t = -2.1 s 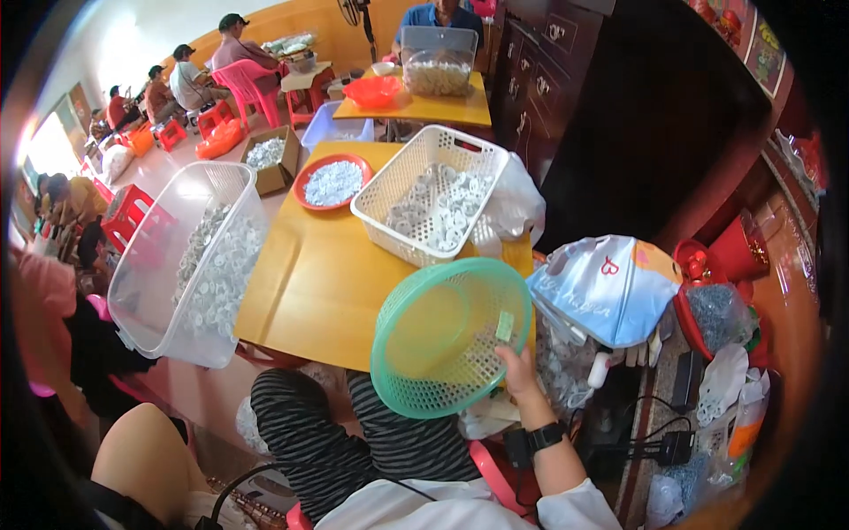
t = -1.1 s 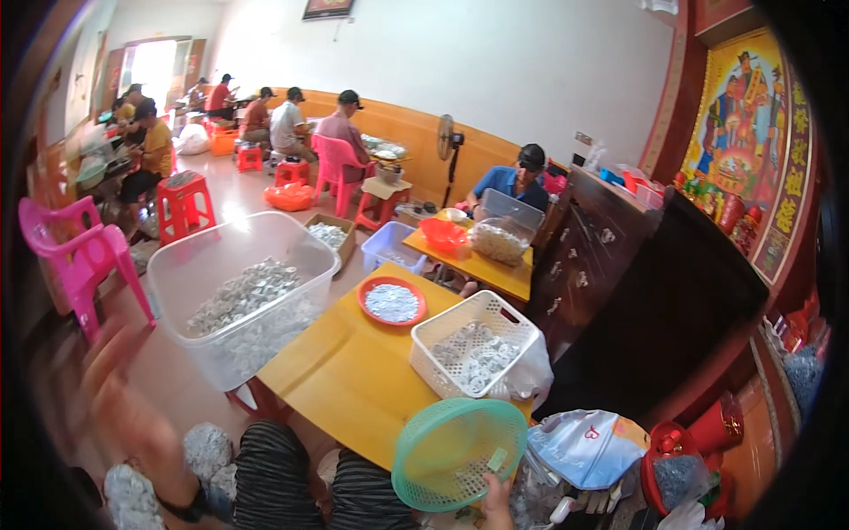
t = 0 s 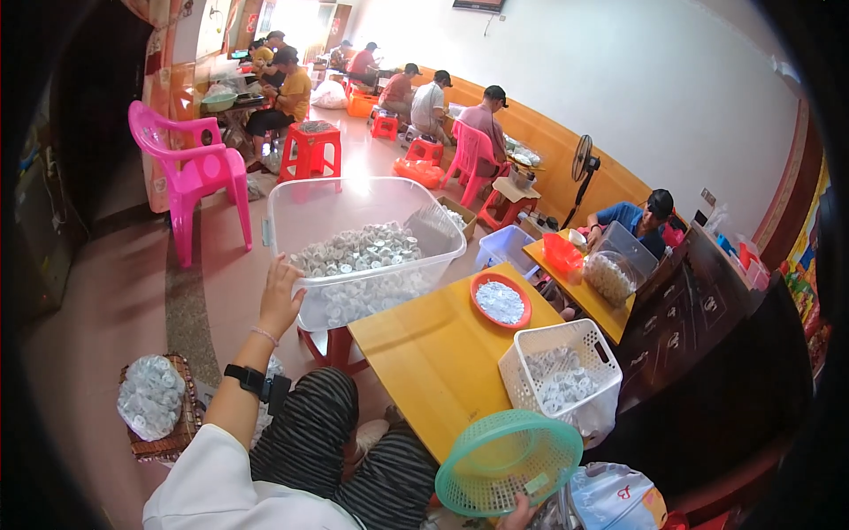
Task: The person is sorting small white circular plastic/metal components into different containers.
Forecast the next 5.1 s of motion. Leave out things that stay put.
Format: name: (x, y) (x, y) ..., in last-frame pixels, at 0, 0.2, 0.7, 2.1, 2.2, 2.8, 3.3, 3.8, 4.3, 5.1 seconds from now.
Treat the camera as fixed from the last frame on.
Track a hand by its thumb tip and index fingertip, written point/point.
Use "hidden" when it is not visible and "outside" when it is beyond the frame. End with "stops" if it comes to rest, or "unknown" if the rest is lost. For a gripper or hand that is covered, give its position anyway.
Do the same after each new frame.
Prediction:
green plastic colander basket: (508, 464) (509, 464) (510, 465) (521, 464) (520, 460) (518, 458) (520, 458) (520, 458) (521, 458) (531, 458)
large clear plastic bin of white components: (362, 253) (364, 253) (364, 252) (363, 251) (361, 250) (361, 252) (361, 252) (360, 252) (355, 254) (288, 245)
left hand: (301, 291)/(300, 278) (301, 290)/(300, 277) (302, 289)/(300, 277) (365, 283)/(370, 281) (367, 283)/(367, 282) (369, 294)/(372, 291) (371, 301)/(376, 297) (371, 303)/(376, 298) (371, 306)/(376, 301) (225, 485)/(460, 498)
right hand: (518, 488)/(522, 480) (521, 488)/(528, 479) (523, 496)/(542, 484) (527, 495)/(544, 485) (526, 491)/(534, 482) (521, 491)/(530, 481) (520, 492)/(534, 482) (520, 491)/(537, 480) (521, 492)/(537, 484) (527, 494)/(543, 485)

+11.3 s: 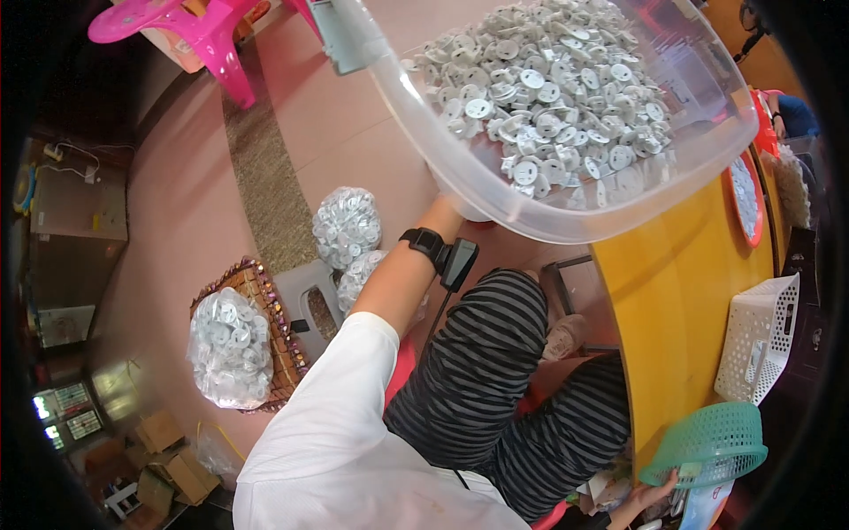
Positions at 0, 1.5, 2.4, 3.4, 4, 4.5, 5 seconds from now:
green plastic colander basket: hidden (774, 397) (790, 384) (811, 300) hidden hidden hidden
large clear plastic bin of white components: (544, 99) (515, 103) (516, 91) hidden (714, 10) (703, 21) (702, 69)
red plastic stool: (471, 219) hidden (655, 217) stops
left hand: (499, 170)/(495, 156) (507, 188)/(499, 170) (409, 196)/(411, 181) unknown

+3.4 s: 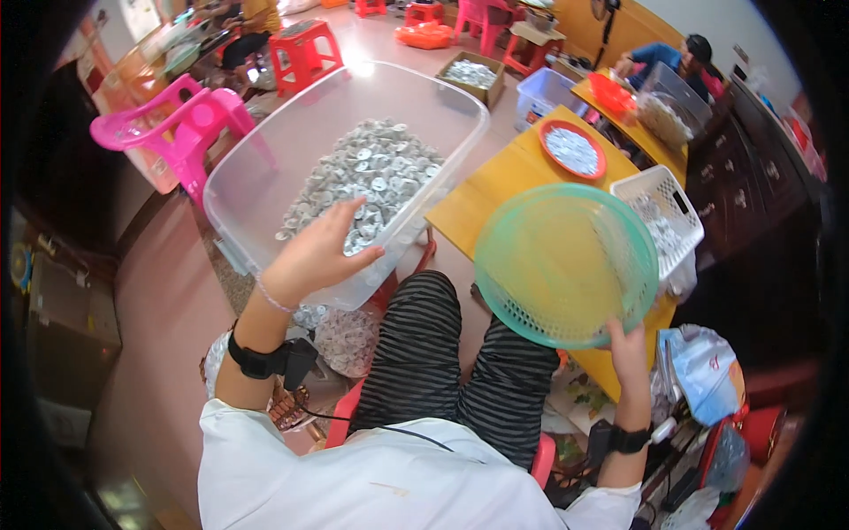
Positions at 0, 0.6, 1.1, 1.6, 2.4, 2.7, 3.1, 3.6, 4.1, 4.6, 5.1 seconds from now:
green plastic colander basket: (566, 266) (595, 208) (588, 182) (576, 233) (455, 220) (402, 180) (412, 198) (365, 183) (605, 340) (570, 349) (554, 368)
large clear plastic bin of white components: (352, 179) (365, 194) (365, 199) (361, 228) (424, 169) (424, 169) (424, 169) (424, 169) (424, 169) (356, 183) (352, 197)
small black box with cables: hidden hidden hidden (649, 529) (649, 529) (629, 522) (638, 511) (641, 508) hidden hidden hidden
left hand: (364, 239)/(362, 203) (388, 273)/(397, 239) (391, 268)/(397, 237) (384, 259)/(384, 220) (395, 252)/(391, 211) (361, 242)/(362, 205) (366, 240)/(368, 207) (312, 243)/(305, 210) (494, 345)/(499, 288) (336, 288)/(327, 264) (419, 300)/(394, 292)
right hand: (611, 319)/(614, 305) (652, 284)/(665, 247) (672, 255)/(699, 189) (617, 271)/(655, 215) (606, 394)/(644, 342) (656, 497)/(672, 501) (637, 512)/(645, 519) (650, 509)/(653, 514) (625, 416)/(686, 363) (628, 365)/(634, 341) (617, 372)/(621, 349)

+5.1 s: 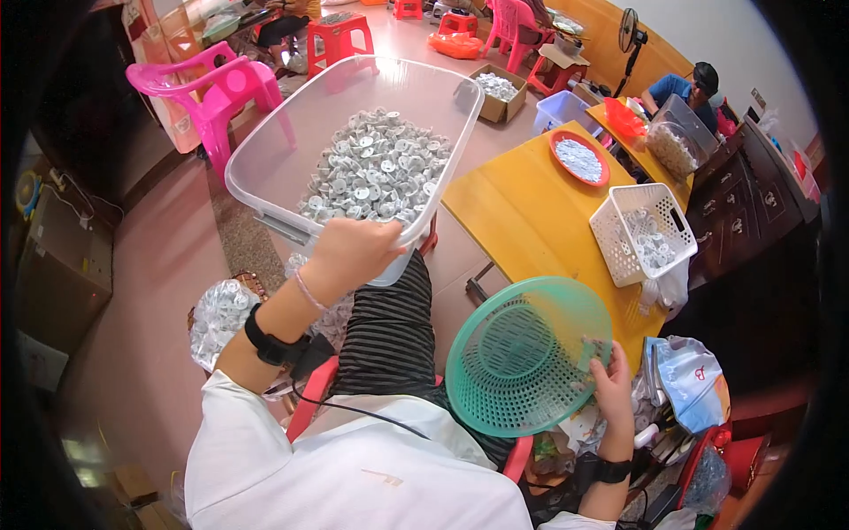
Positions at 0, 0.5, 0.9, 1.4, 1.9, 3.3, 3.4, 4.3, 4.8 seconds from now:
green plastic colander basket: (528, 356) (551, 295) (522, 318) (452, 321) (422, 339) (416, 369) (414, 367) (386, 373) (375, 376)
large clear plastic bin of white components: (361, 168) (358, 176) (354, 178) (348, 175) (348, 176) (330, 194) (328, 193) (322, 198) (319, 193)
left hand: (403, 252)/(382, 241) (414, 275)/(403, 276) (410, 288)/(408, 289) (419, 270)/(414, 260) (247, 162)/(240, 148) (199, 242)/(199, 223) (198, 240)/(198, 221) (181, 212)/(184, 188) (191, 175)/(193, 157)
right hand: (593, 360)/(596, 338) (617, 306)/(618, 303) (595, 282)/(596, 276) (495, 293)/(494, 267) (436, 296)/(422, 238) (459, 330)/(454, 306) (458, 330)/(453, 306) (441, 353)/(447, 327) (430, 355)/(442, 325)

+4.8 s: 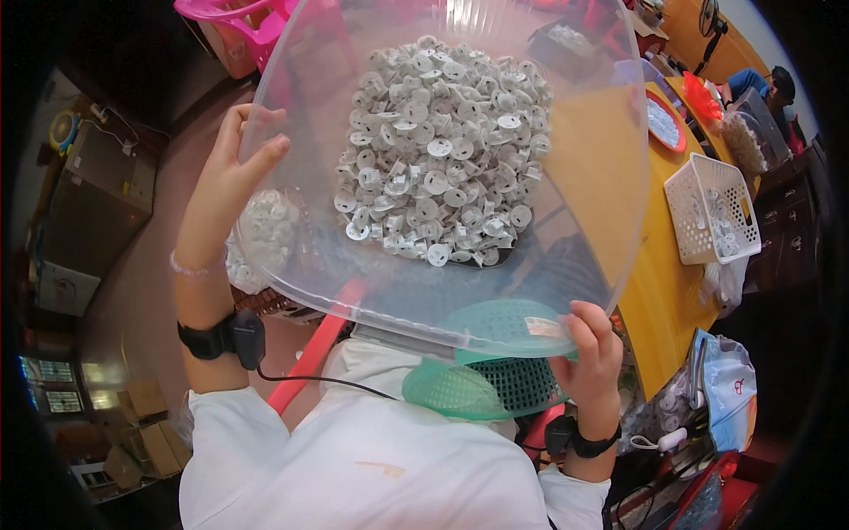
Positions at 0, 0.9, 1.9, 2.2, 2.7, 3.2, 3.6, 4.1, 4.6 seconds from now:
green plastic colander basket: (494, 362) (513, 371) (498, 34) (481, 63) (453, 90) (449, 99) (461, 116) (445, 160) (448, 149)
large clear plastic bin of white components: (442, 159) (435, 132) (410, 127) (402, 121) (403, 128) (402, 123) (392, 117) (394, 118) (396, 129)
left hand: (279, 134)/(276, 112) (284, 119)/(304, 60) (281, 123)/(309, 57) (280, 123)/(310, 52) (283, 116)/(312, 49) (289, 106)/(316, 49) (288, 115)/(317, 47) stops
right hand: (548, 342)/(571, 315) (588, 348)/(606, 291) (629, 103)/(600, 38) (572, 111)/(519, 64) (551, 141)/(463, 107) (543, 151)/(461, 121) (546, 164)/(473, 132) (535, 226)/(457, 180) (541, 225)/(464, 152)

